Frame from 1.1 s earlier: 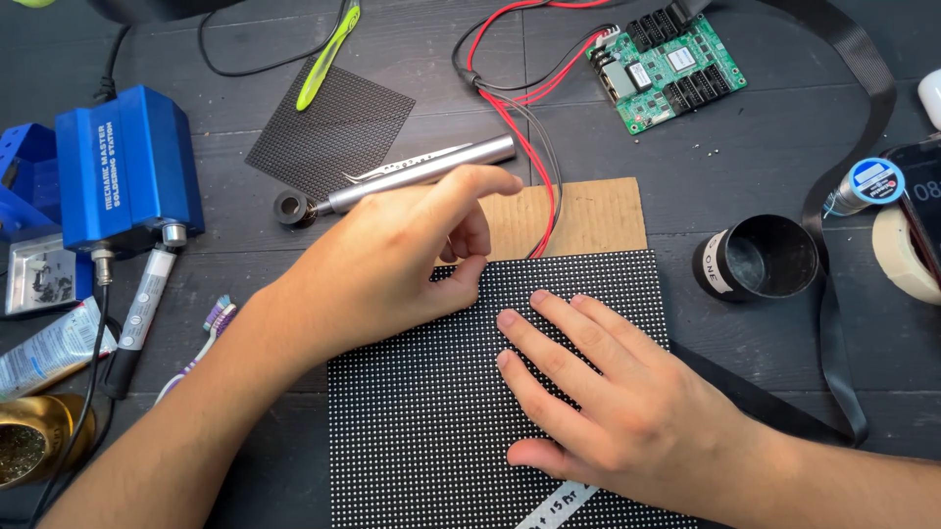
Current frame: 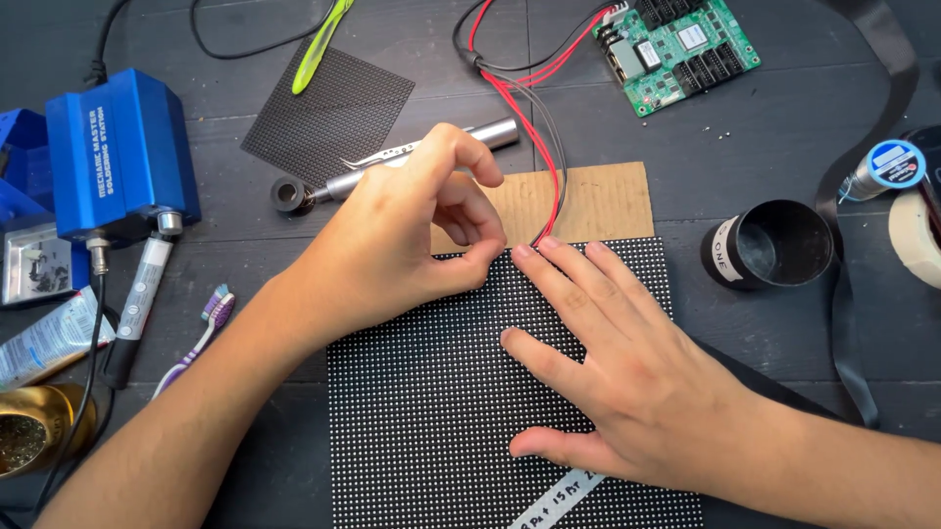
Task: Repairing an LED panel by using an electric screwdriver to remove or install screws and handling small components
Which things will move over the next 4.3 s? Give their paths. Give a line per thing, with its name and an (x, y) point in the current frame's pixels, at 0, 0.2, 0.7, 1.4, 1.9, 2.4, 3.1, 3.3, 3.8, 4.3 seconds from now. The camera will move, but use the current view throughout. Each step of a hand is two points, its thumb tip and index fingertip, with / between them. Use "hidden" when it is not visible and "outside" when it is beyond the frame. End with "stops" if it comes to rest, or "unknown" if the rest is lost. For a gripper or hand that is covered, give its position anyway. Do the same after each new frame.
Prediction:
silver electric screwdriver: (415, 162) (415, 162) (415, 162) (415, 162) (415, 162) (424, 160) (424, 167) (475, 169) (518, 134) (526, 112)
left hand: (492, 249)/(484, 196) (492, 252)/(479, 196) (494, 254)/(479, 195) (487, 260)/(499, 202) (476, 257)/(505, 185) (445, 189)/(442, 163) (415, 185)/(394, 167) (443, 190)/(427, 174) (617, 171)/(564, 165) (575, 181)/(535, 159)

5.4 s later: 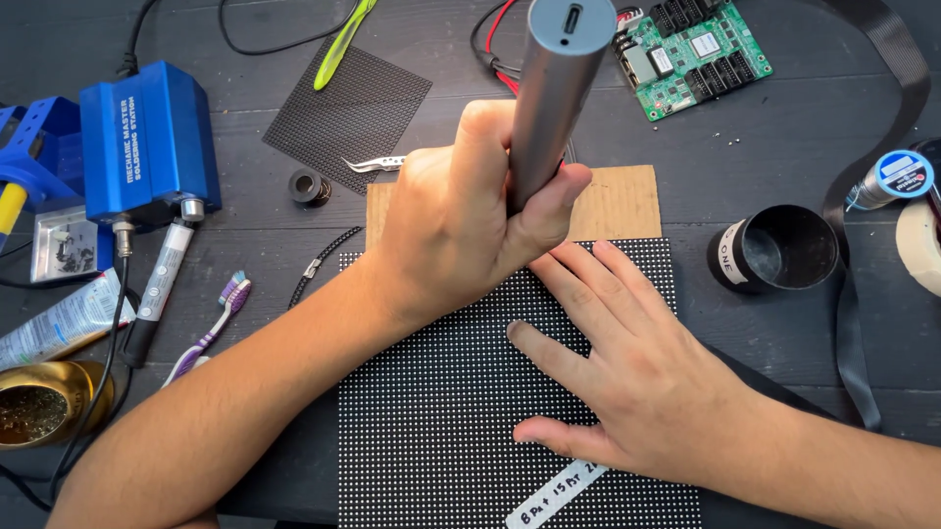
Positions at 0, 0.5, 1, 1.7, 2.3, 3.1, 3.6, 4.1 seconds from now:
silver electric screwdriver: (545, 125) (547, 128) (545, 132) (557, 139) (555, 155) (557, 159) (559, 160) (548, 153)
left hand: (573, 178)/(531, 134) (574, 179)/(533, 136) (574, 179)/(533, 135) (591, 190)/(537, 137) (581, 188)/(534, 158) (581, 189)/(532, 166) (584, 187)/(532, 169) (594, 202)/(537, 150)

